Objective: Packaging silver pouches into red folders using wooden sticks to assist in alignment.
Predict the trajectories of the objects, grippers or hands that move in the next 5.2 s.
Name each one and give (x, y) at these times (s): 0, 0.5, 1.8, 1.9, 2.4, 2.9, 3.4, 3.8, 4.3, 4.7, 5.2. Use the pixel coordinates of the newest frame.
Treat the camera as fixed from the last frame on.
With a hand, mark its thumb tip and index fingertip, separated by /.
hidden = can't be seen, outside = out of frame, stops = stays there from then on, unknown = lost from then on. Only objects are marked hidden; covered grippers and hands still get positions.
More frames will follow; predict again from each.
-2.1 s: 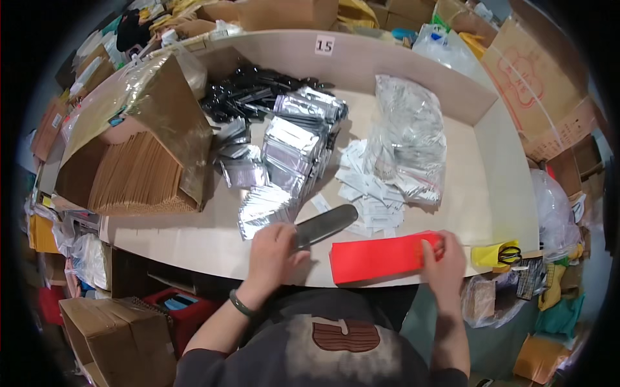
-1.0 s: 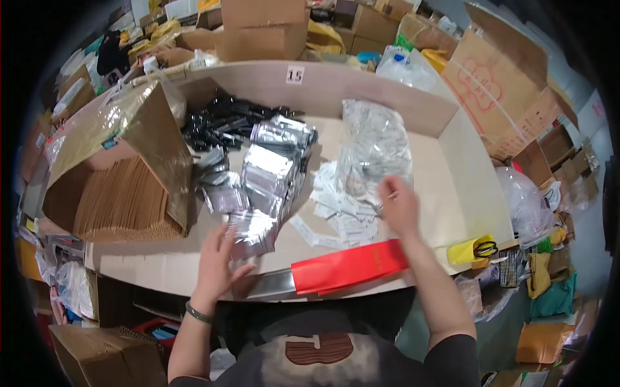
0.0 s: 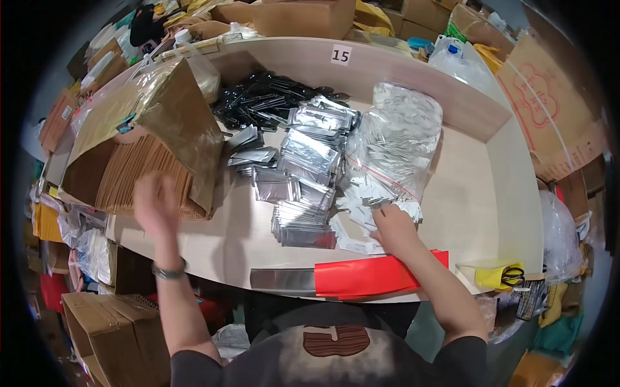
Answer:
metal guide scoop: (289, 281) (289, 281) (289, 281) (289, 281) (289, 281) (289, 281) (305, 284) (376, 276) (308, 278) (283, 284) (283, 284)
red paper sleeve: (370, 277) (370, 277) (370, 277) (370, 277) (370, 277) (374, 279) (405, 272) (466, 206) stops
red paper sleeve: hidden hidden hidden hidden hidden hidden hidden (407, 270) (399, 269) (365, 278) (365, 278)
pair of wooden chopsticks: hidden hidden (268, 226) (266, 229) (244, 228) (305, 281) hidden hidden hidden hidden hidden
silver pouch with white packet: hidden hidden hidden hidden (280, 255) (306, 273) hidden hidden hidden hidden hidden
silver pouch with white packet: hidden hidden hidden hidden hidden hidden hidden hidden hidden (327, 213) (305, 245)
left hand: (170, 181)/(161, 172) (166, 187)/(166, 183) (257, 266)/(255, 256) (257, 267)/(254, 259) (238, 270)/(244, 264) (300, 283)/(298, 275) (295, 294)/(296, 270) (348, 308)/(358, 284) (285, 300)/(282, 275) (243, 242)/(231, 222) (180, 207)/(182, 202)
right hand: (372, 230)/(379, 222) (390, 203)/(393, 200) (313, 243)/(313, 239) (310, 245)/(310, 242) (294, 256)/(291, 244) (324, 297)/(324, 280) (332, 294)/(339, 282) (350, 295)/(353, 272) (339, 277)/(349, 275) (337, 217)/(342, 212) (287, 214)/(290, 209)

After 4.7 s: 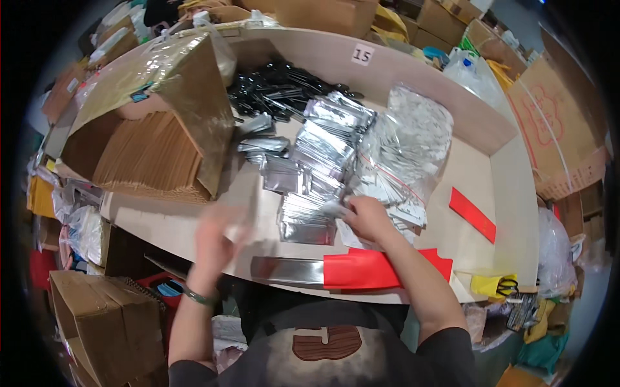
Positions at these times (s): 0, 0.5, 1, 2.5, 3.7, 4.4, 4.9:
metal guide scoop: (293, 271) (293, 271) (293, 271) (320, 266) (306, 270) (287, 267) (287, 267)
red paper sleeve: (373, 269) (373, 269) (383, 265) (469, 221) stops
red paper sleeve: hidden hidden hidden (406, 271) (382, 270) stops
silver pouch with white packet: (335, 210) (312, 240) (286, 274) hidden hidden hidden hidden
left hand: (250, 232)/(240, 210) (183, 191)/(185, 186) (225, 269)/(229, 267) (293, 286)/(289, 266) (298, 282)/(303, 245) (189, 180)/(189, 176) (194, 244)/(196, 241)
right hand: (345, 216)/(350, 211) (295, 208)/(298, 203) (307, 284)/(310, 271) (346, 272)/(358, 270) (407, 230)/(403, 216) (288, 199)/(290, 195) (285, 187)/(286, 184)

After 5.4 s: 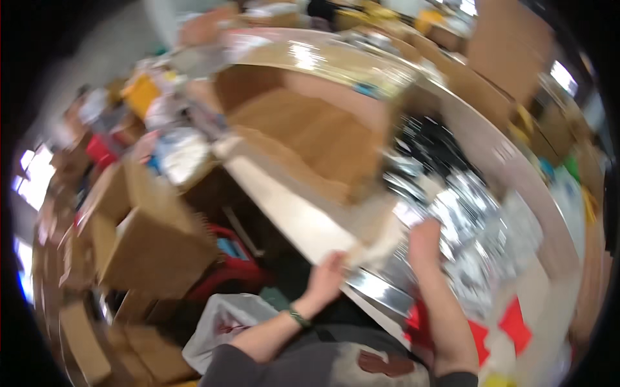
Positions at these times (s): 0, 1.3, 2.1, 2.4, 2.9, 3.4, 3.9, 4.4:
metal guide scoop: (380, 291) (380, 291) (380, 291) (414, 305) (413, 293) (392, 307) (380, 299) (380, 299)
red paper sleeve: (421, 324) (421, 324) (445, 339) (478, 336) (517, 325) stops
red paper sleeve: hidden hidden hidden hidden (463, 343) (456, 338) (443, 337) (443, 337)
silver pouch with white packet: (409, 214) (428, 247) hidden hidden hidden hidden hidden hidden
left hand: (346, 262)/(348, 256) (341, 258)/(341, 262) (400, 312)/(408, 294) (380, 304)/(391, 284) (382, 315)/(386, 299) (389, 293)/(405, 264) (393, 200)/(401, 180) (401, 196)/(403, 182)
right hand: (418, 231)/(420, 231) (428, 255)/(434, 256) (401, 319)/(412, 303) (442, 322)/(451, 320) (420, 327)/(432, 328) (435, 314)/(438, 309) (462, 313)/(467, 309) (463, 312)/(467, 308)

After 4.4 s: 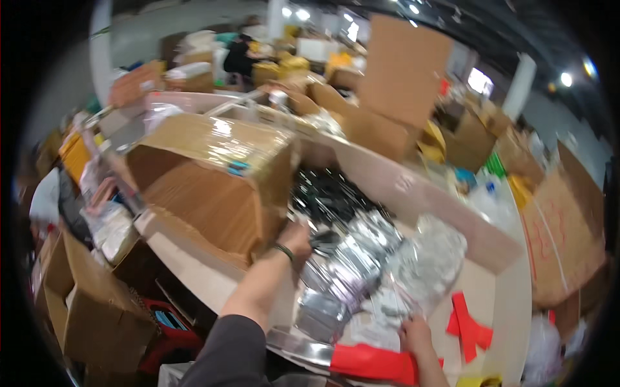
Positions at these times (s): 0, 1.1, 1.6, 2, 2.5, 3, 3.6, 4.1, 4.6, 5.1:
metal guide scoop: (302, 349) (302, 349) (302, 349) (302, 349) (302, 349) (363, 333) (346, 329) (327, 346) (313, 339) (313, 339)
red paper sleeve: (375, 365) (375, 365) (386, 357) (388, 362) (391, 366) (466, 343) stops
red paper sleeve: hidden hidden hidden hidden hidden hidden (403, 361) (407, 363) (386, 356) (386, 356)
pair of wooden chopsticks: hidden hidden (228, 202) (296, 345) hidden hidden hidden hidden hidden hidden
silver pouch with white packet: hidden hidden (302, 341) (315, 347) hidden hidden hidden hidden hidden hidden
small stack of silver pouches: (322, 242) (317, 288) stops
left hand: (311, 246)/(311, 232) (236, 230)/(237, 228) (217, 225)/(216, 223) (261, 333)/(261, 333) (330, 357)/(333, 339) (332, 337)/(332, 321) (323, 351)/(323, 337) (297, 357)/(310, 334) (281, 308)/(283, 289) (241, 230)/(242, 226)
right hand: (402, 334)/(406, 330) (327, 307)/(327, 305) (318, 344)/(318, 335) (333, 364)/(338, 356) (335, 359)/(341, 345) (368, 380)/(381, 357) (354, 356)/(367, 355) (355, 353)/(361, 353) (417, 330)/(417, 326) (345, 316)/(346, 314)

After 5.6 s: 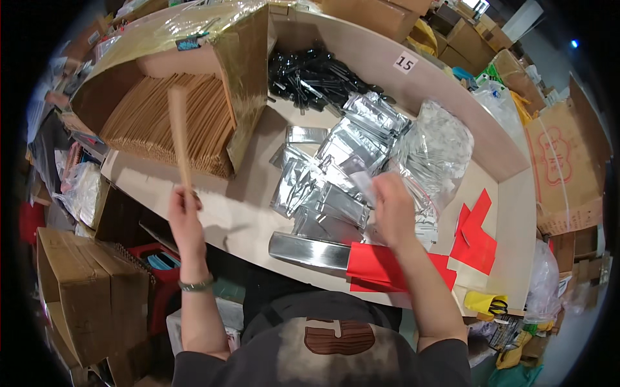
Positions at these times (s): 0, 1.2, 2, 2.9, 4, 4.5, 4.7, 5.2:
metal guide scoop: (312, 253) (344, 235) (336, 269) (309, 244) (309, 244) (309, 244) (309, 244) (370, 263)
red paper sleeve: hidden (405, 280) (416, 259) (393, 261) (393, 261) (401, 269) (409, 270) (485, 239)
pair of wooden chopsticks: hidden hidden hidden hidden (252, 216) (324, 249) hidden hidden
silver pouch with white packet: hidden hidden hidden hidden (298, 245) (323, 245) hidden hidden
left hand: (193, 190)/(198, 187) (319, 273)/(318, 247) (302, 281)/(315, 251) (203, 126)/(203, 125) (225, 239)/(228, 239) (312, 250)/(311, 244) (337, 267)/(337, 240) (342, 288)/(341, 271)
right hand: (373, 195)/(370, 189) (411, 267)/(423, 248) (351, 263)/(358, 264) (395, 195)/(404, 203) (315, 245)/(314, 238) (339, 274)/(345, 253) (338, 271)/(342, 245) (396, 273)/(400, 255)

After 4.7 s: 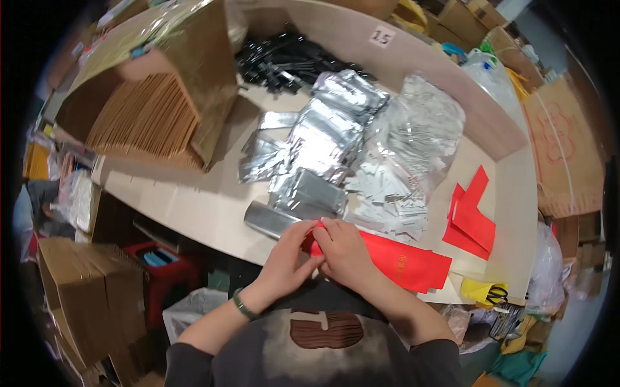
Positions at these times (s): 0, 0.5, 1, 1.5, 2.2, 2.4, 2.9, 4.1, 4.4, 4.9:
metal guide scoop: (277, 223) (342, 250) (318, 249) (287, 248) (290, 249) (290, 249) (290, 249) (334, 244) (381, 274) (304, 261)
red paper sleeve: (387, 256) (477, 220) (477, 220) (478, 219) hidden hidden hidden hidden hidden hidden
red paper sleeve: hidden (386, 262) (405, 262) (376, 259) (376, 259) (376, 259) (376, 259) (436, 236) (472, 215) (472, 215)
red paper sleeve: hidden hidden hidden hidden hidden hidden hidden (388, 269) (398, 258) (398, 263)
left hand: (313, 254)/(311, 227) (319, 277)/(317, 258) (286, 267)/(291, 238) (261, 249)/(256, 220) (266, 189)/(276, 164) (170, 130)/(169, 119) (158, 135)/(158, 130) (292, 256)/(295, 227) (328, 297)/(345, 270) (272, 272)/(282, 240)
right hand: (317, 259)/(318, 232) (379, 259)/(383, 239) (344, 251)/(353, 254) (462, 240)/(467, 206) (368, 221)/(375, 216) (334, 208)/(335, 204) (324, 178)/(325, 171) (378, 247)/(382, 234) (355, 281)/(358, 252) (335, 253)/(344, 254)

